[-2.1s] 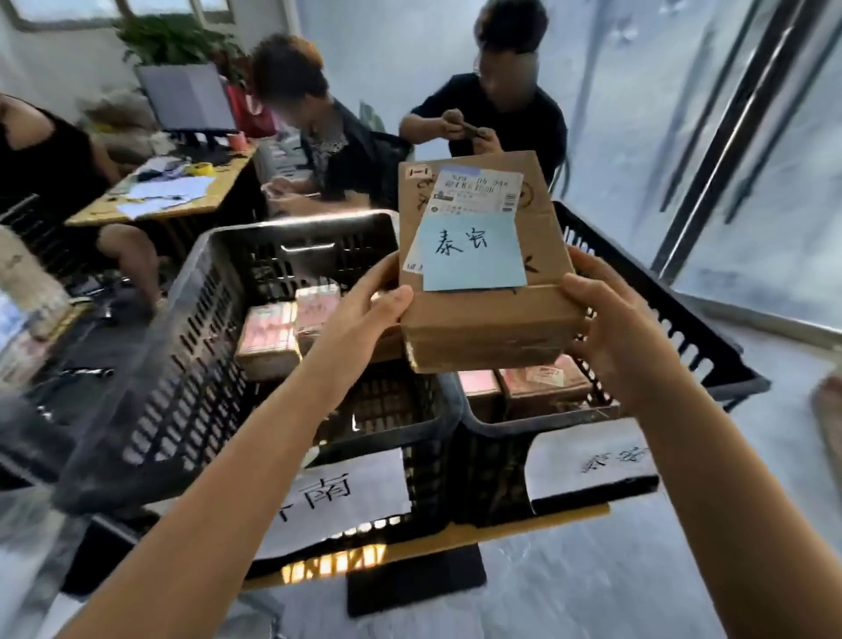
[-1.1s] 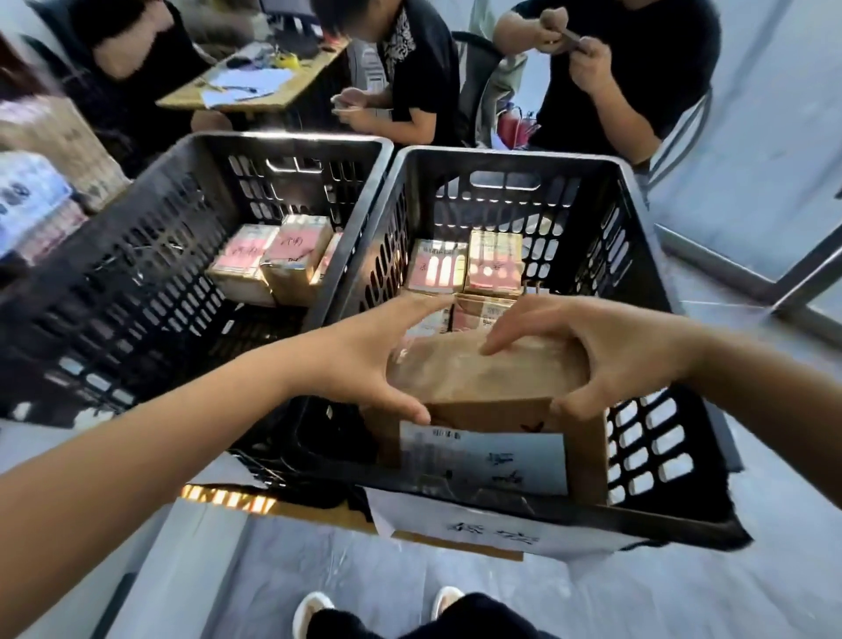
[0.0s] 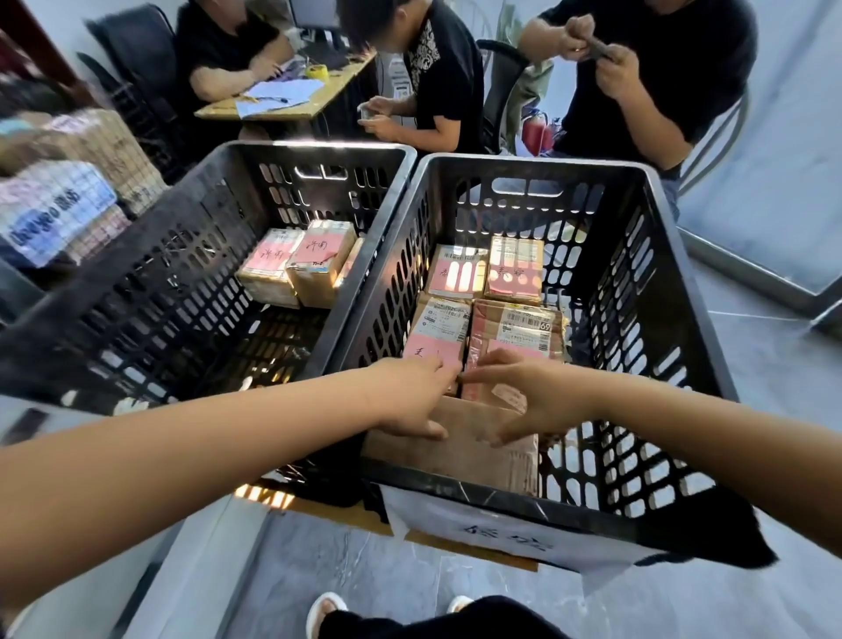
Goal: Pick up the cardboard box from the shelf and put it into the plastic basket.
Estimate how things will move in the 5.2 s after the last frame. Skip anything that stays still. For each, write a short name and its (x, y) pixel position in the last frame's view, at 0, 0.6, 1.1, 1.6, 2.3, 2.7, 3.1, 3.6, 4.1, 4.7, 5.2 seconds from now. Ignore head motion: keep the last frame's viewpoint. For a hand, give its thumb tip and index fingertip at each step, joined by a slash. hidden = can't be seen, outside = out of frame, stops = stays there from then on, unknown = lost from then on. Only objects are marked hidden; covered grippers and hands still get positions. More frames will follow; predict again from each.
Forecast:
left hand: (447, 431)/(460, 361) (290, 291)/(272, 238) outside unknown
right hand: (486, 446)/(446, 372) (334, 317)/(322, 234) outside unknown

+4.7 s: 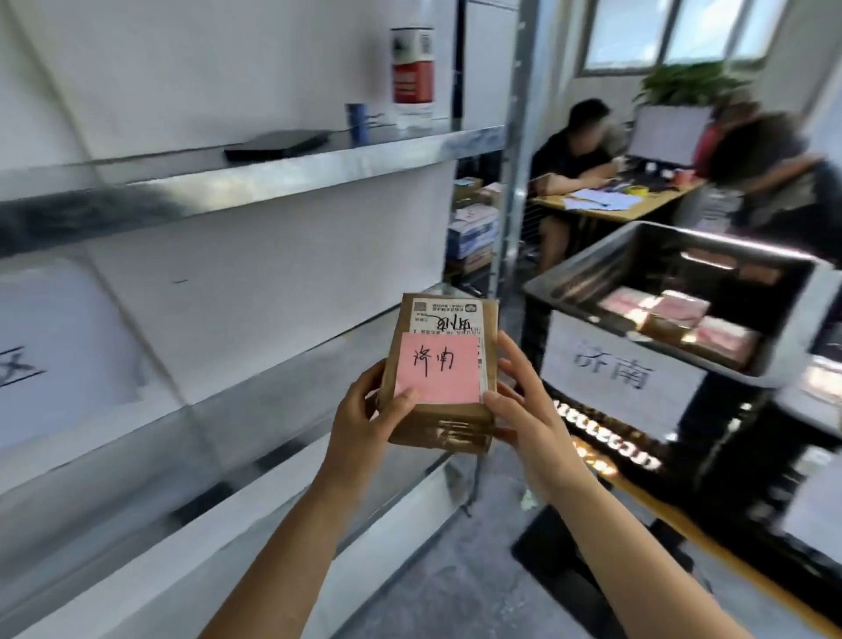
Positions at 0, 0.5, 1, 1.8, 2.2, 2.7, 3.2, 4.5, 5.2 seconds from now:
small cardboard box with pink note: (443, 372) (708, 318) (725, 281) (602, 325) (594, 337) (597, 338) (600, 332) hidden hidden
left hand: (425, 388)/(411, 358) (690, 330)/(652, 304) (622, 296)/(617, 279) (597, 275)/(600, 255) (593, 272)/(598, 259) (594, 278)/(599, 261) (594, 279)/(597, 263) (325, 445)/(282, 413) outside
right hand: (482, 396)/(490, 331) (776, 348)/(765, 299) (769, 291)/(784, 256) (619, 318)/(625, 307) (590, 341)/(613, 335) (596, 350)/(622, 330) (592, 344)/(615, 324) (369, 420)/(348, 362) outside

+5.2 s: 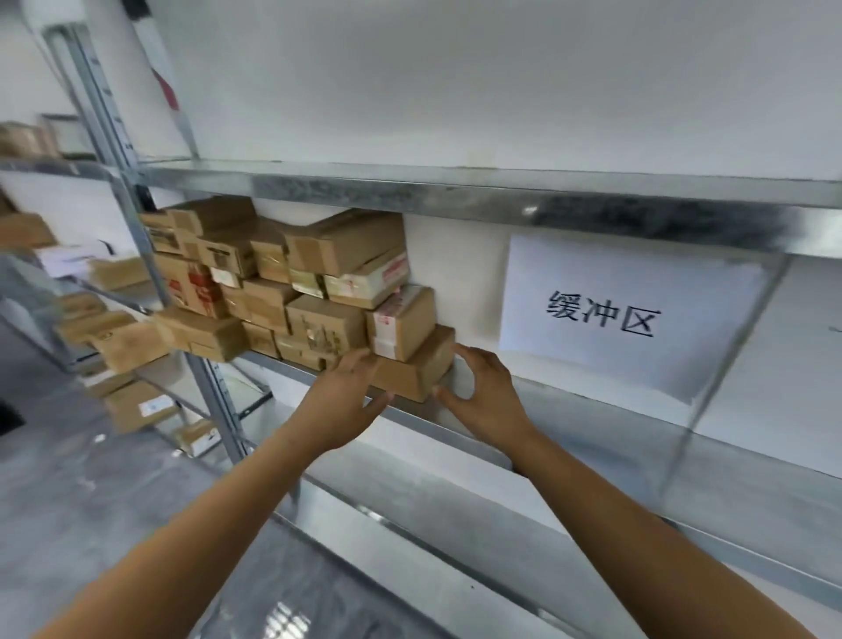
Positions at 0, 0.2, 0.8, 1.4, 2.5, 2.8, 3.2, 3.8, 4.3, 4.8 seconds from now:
long cardboard box with pink note, marked 5082: (345, 240) (345, 240) (343, 252) (348, 281) (558, 441) (790, 547) outside hidden hidden hidden
left hand: (391, 387)/(383, 349) (333, 295)/(314, 262) (319, 225)/(309, 221) (326, 278)/(300, 246) (498, 391)/(516, 406) (730, 539)/(706, 494) outside unknown
right hand: (431, 391)/(450, 349) (370, 319)/(386, 293) (340, 228)/(364, 217) (342, 287)/(374, 249) (618, 460)/(610, 472) outside unknown

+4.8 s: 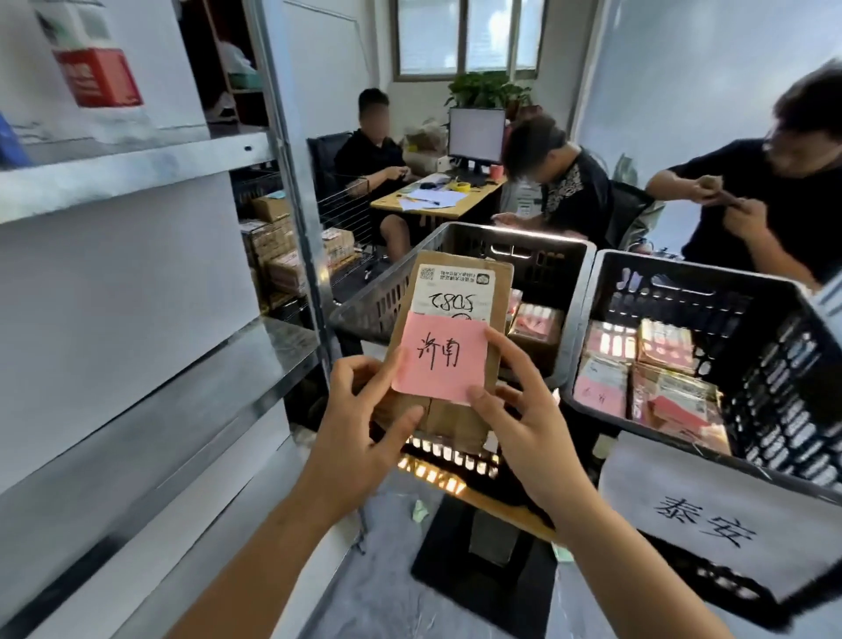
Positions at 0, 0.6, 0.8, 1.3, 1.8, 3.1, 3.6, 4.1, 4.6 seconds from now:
long cardboard box with pink note, marked 5082: (445, 349) (476, 299) (469, 341) (474, 353) (470, 363) (468, 352) stops
left hand: (426, 409)/(402, 340) (412, 294)/(417, 275) (419, 294)/(425, 274) (423, 315)/(436, 290) (422, 318)/(434, 290) (207, 464)/(168, 433) outside unknown
right hand: (461, 384)/(479, 327) (491, 305)/(499, 283) (480, 339)/(488, 325) (482, 368)/(493, 347) (458, 385)/(487, 394) (264, 427)/(240, 372) outside unknown

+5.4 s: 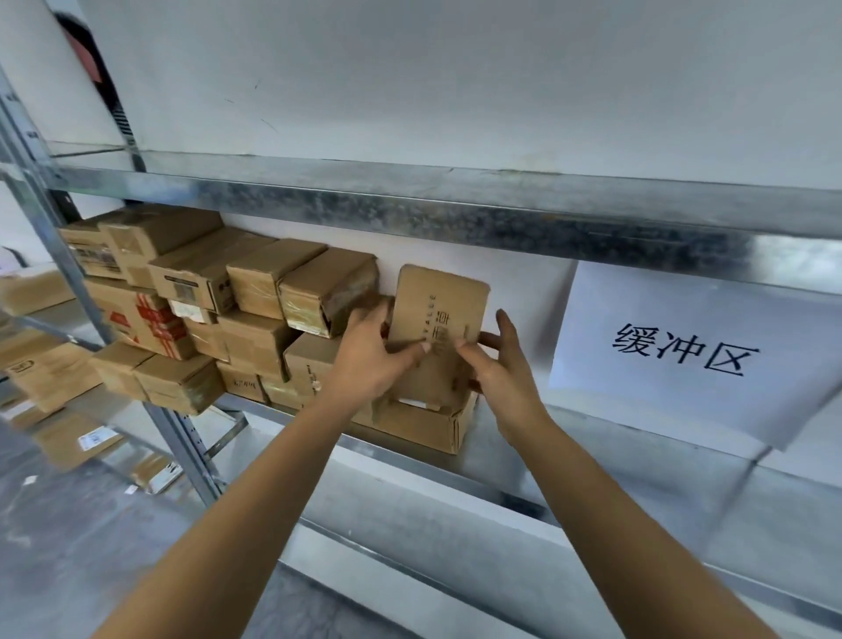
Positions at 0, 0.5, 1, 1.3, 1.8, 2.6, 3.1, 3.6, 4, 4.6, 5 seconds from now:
taped cardboard box with pink note and barcode label: (435, 336) (544, 432) (727, 517) outside hidden hidden hidden hidden hidden hidden hidden
left hand: (429, 342)/(405, 302) (479, 389)/(491, 401) (651, 442)/(660, 462) outside unknown
right hand: (455, 331)/(496, 303) (601, 428)/(595, 434) outside/(807, 582) outside unknown

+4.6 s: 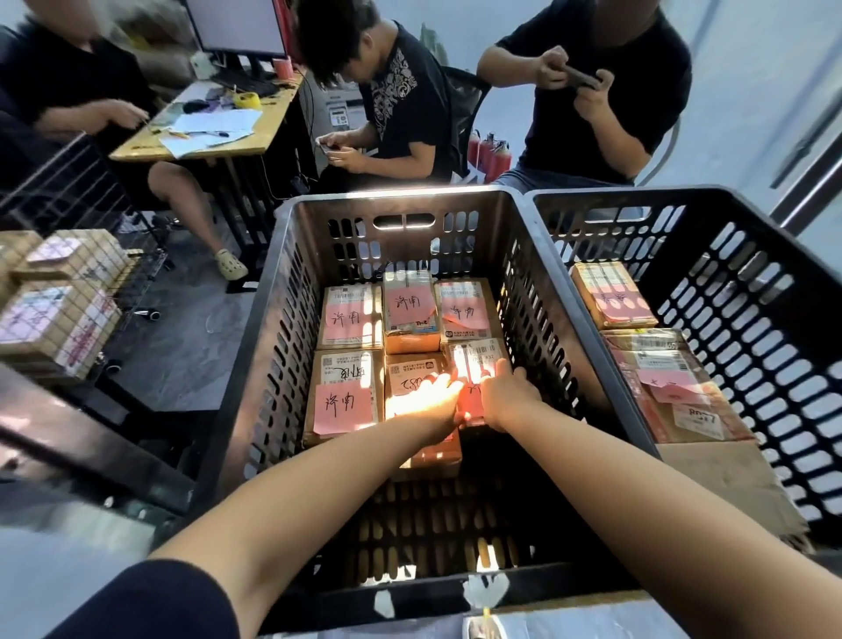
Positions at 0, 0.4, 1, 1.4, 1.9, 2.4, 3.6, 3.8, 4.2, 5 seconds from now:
taped cardboard box with pink note and barcode label: (476, 379) (484, 400) hidden hidden hidden hidden hidden hidden hidden hidden
left hand: (464, 407)/(460, 371) (420, 403)/(404, 365) (306, 533)/(269, 505) unknown
right hand: (494, 396)/(490, 379) (466, 394)/(463, 362) (311, 505)/(294, 408) unknown

